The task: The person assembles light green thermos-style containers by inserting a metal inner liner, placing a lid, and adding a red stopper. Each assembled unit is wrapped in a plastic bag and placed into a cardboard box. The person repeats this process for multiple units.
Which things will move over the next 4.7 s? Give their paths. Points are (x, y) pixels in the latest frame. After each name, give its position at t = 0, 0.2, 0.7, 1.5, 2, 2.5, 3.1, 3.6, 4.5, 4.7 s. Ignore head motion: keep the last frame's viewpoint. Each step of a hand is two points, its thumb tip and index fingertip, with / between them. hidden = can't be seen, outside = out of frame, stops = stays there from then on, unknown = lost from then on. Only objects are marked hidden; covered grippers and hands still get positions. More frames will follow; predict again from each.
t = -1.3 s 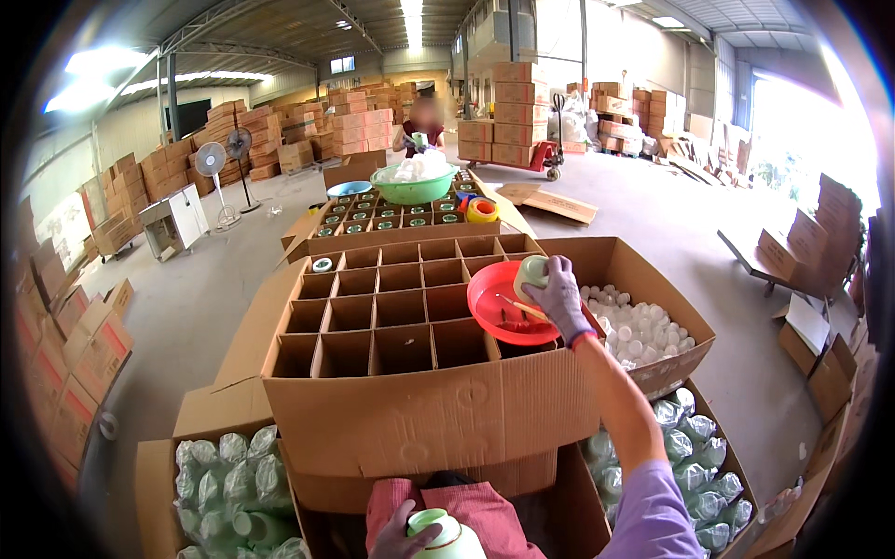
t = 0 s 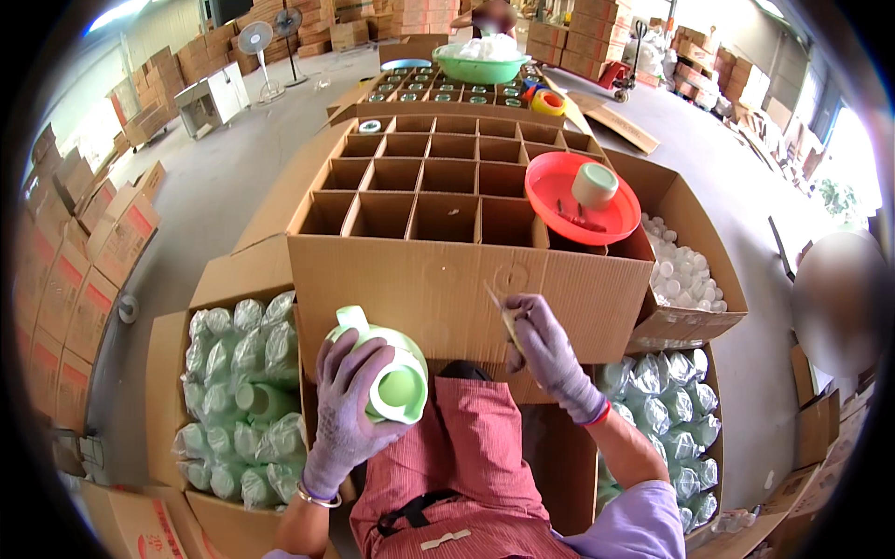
light green thermos shell: (380, 369) (386, 362) (388, 369) (345, 329) (342, 327) (334, 336) (348, 338) (357, 352) (383, 333) (396, 335)
knife with pale handle: (506, 319) (485, 354) (468, 371) (441, 396) (446, 456) (403, 474) (390, 453) (416, 372) (554, 212) (570, 192)
light green thermos base cap: hidden hidden hidden hidden hidden hidden hidden hidden (452, 307) (474, 294)
left hand: (410, 416)/(391, 353) (412, 400)/(394, 339) (439, 409)/(432, 358) (413, 393)/(402, 370) (404, 395)/(381, 372) (387, 405)/(334, 380) (382, 394)/(313, 368) (402, 379)/(335, 338) (310, 378)/(313, 342) (327, 390)/(321, 368)
right hand: (517, 326)/(508, 314) (493, 375)/(484, 352) (485, 385)/(491, 376) (446, 410)/(456, 411) (413, 430)/(406, 452) (367, 439)/(354, 458) (366, 428)/(367, 458) (402, 387)/(417, 349) (548, 174)/(566, 148) (464, 324)/(468, 273)

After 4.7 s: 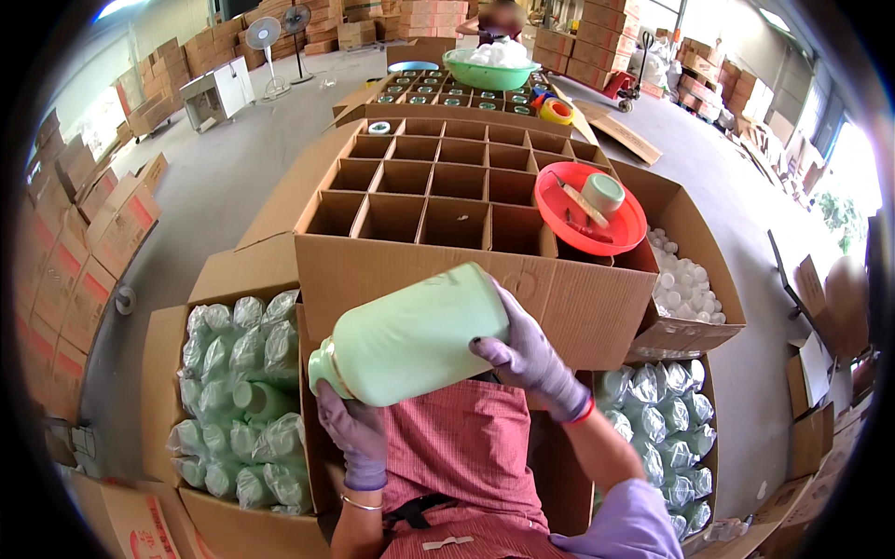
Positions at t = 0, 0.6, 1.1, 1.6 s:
light green thermos shell: (408, 340) (437, 465) stops
light green thermos base cap: (487, 300) (438, 429) (430, 427) (420, 392)
left hand: (333, 392)/(327, 369) (402, 410)/(419, 413) (369, 404)/(397, 402) (420, 421)/(423, 389)
right hand: (478, 331)/(482, 280) (440, 467)/(441, 455) (466, 449)/(462, 410) (449, 376)/(445, 344)

